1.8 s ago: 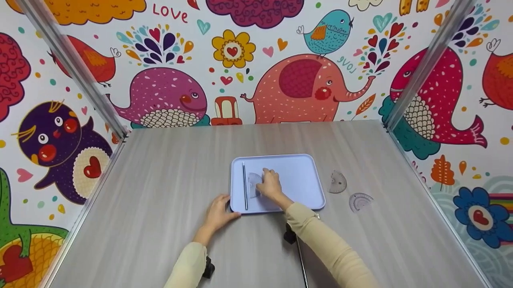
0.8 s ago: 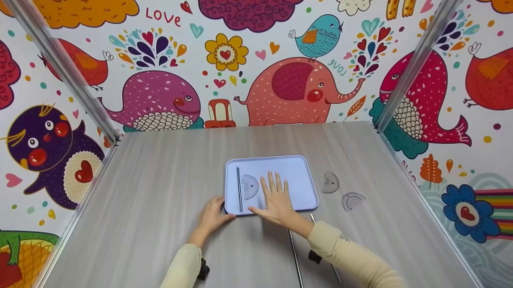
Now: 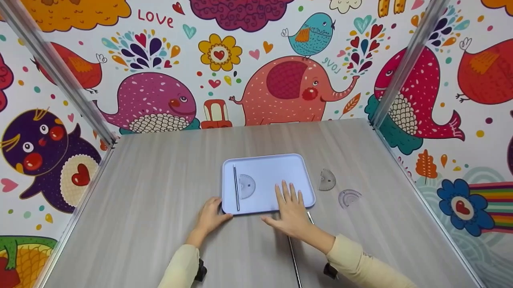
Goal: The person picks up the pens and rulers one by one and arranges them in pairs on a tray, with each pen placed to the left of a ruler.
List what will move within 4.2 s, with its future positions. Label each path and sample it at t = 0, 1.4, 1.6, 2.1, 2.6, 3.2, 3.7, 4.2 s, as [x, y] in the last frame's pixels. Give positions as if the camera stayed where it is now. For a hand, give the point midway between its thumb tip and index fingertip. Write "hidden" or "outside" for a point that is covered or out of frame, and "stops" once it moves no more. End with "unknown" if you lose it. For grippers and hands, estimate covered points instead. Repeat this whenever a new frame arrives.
right hand: [269, 205] [292, 244] [292, 250] [292, 252] [290, 264] stops

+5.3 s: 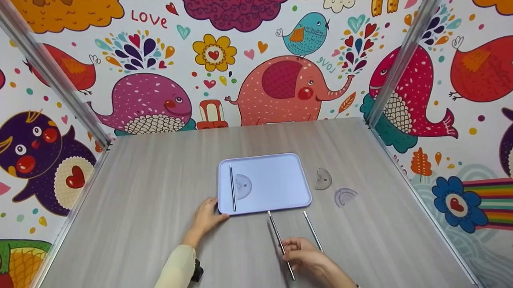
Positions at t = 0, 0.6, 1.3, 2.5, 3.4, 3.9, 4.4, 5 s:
black pen: [281, 246] [280, 226] [276, 209] [267, 195] [261, 187] stops
right hand: [281, 257] [281, 237] [276, 221] [267, 206] [260, 197] [260, 196] unknown

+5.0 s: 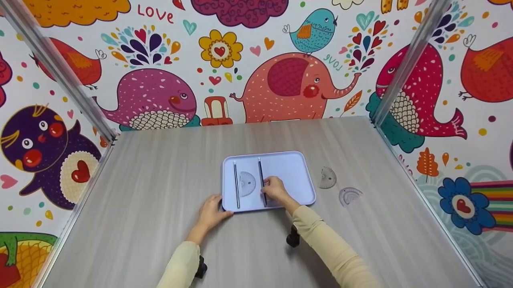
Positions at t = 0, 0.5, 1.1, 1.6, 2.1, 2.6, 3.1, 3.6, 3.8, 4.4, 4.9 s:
right hand: [264, 190] [262, 190] [261, 191] [262, 190] [266, 187] [267, 190] [275, 197] [288, 203] [293, 204] [314, 202] [327, 199]

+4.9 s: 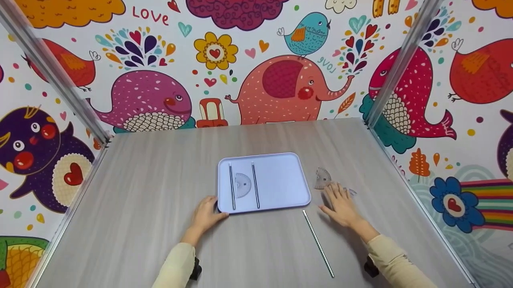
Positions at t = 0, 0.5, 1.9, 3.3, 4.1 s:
clear purple protractor: [349, 193] [349, 193] [341, 197] [337, 205] [321, 195]
right hand: [322, 200] [335, 193] [343, 201] [343, 208] [325, 199]

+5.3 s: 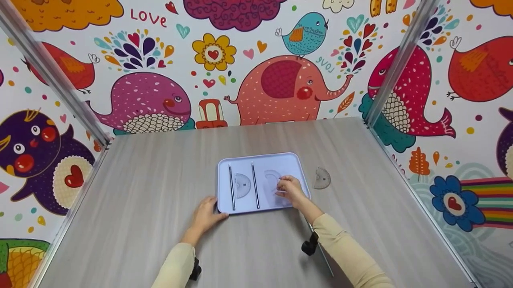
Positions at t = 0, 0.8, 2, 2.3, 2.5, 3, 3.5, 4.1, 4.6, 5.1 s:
clear purple protractor: [274, 180] [266, 180] [267, 182] [266, 182] stops
right hand: [279, 187] [270, 187] [270, 188] [270, 185] [271, 186] [272, 185] [275, 180] [278, 188] [282, 194] [291, 201]

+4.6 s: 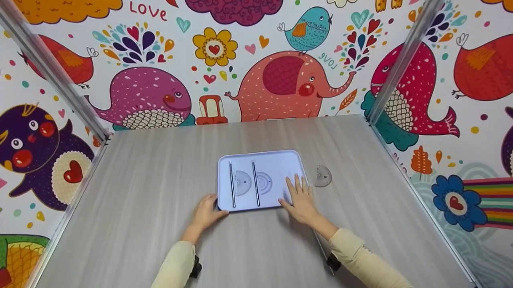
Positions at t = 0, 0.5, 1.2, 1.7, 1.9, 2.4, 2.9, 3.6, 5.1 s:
silver-green pen: [320, 246] [320, 246] [320, 246] [320, 246] [320, 246] [320, 246] [321, 239] [322, 243] [308, 230]
right hand: [283, 192] [292, 199] [307, 210] [316, 223] [318, 228] [317, 239] [315, 242] [319, 243] [305, 232]

